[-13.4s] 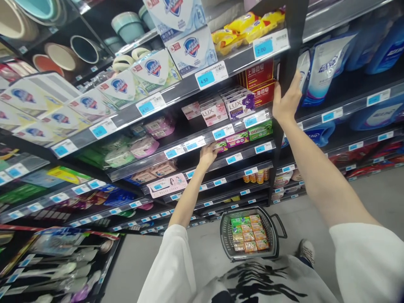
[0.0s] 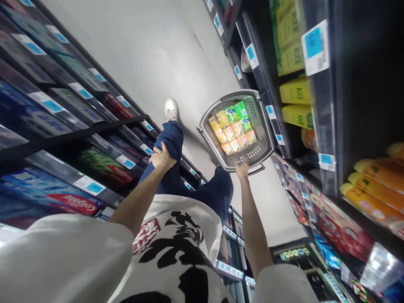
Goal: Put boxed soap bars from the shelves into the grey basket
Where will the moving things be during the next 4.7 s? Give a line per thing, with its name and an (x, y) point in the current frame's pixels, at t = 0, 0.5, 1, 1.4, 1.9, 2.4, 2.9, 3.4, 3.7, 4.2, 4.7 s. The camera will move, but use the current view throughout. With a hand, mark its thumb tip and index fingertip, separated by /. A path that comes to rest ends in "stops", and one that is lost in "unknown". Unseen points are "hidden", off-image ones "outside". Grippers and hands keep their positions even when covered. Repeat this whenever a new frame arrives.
orange soap pack: (221, 136) (221, 136) (221, 136) (221, 136) (224, 134) (219, 129) (212, 120) (204, 113) (210, 123) (205, 110) (228, 121)
left hand: (175, 160)/(160, 142) (173, 147)/(159, 134) (171, 145)/(155, 134) (170, 143)/(154, 132) (171, 140)/(155, 130) (166, 140)/(149, 131) (161, 136)/(146, 131) stops
right hand: (234, 160)/(243, 153) (225, 141)/(233, 134) (227, 136)/(231, 131) (225, 137)/(229, 131) (225, 132)/(223, 129) unknown

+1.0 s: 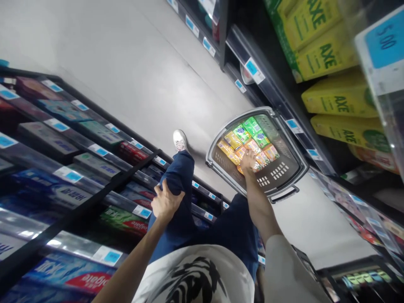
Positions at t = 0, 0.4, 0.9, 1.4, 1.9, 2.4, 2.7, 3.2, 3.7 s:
orange soap pack: (235, 158) (235, 158) (239, 155) (233, 157) (222, 160) (211, 158) (220, 165) (211, 153) (241, 162)
left hand: (183, 190)/(165, 181) (181, 187)/(164, 179) (181, 185)/(164, 177) (177, 186)/(159, 180) (170, 184)/(155, 181) stops
right hand: (243, 159)/(246, 151) (241, 160)/(244, 151) (240, 155)/(238, 151) unknown

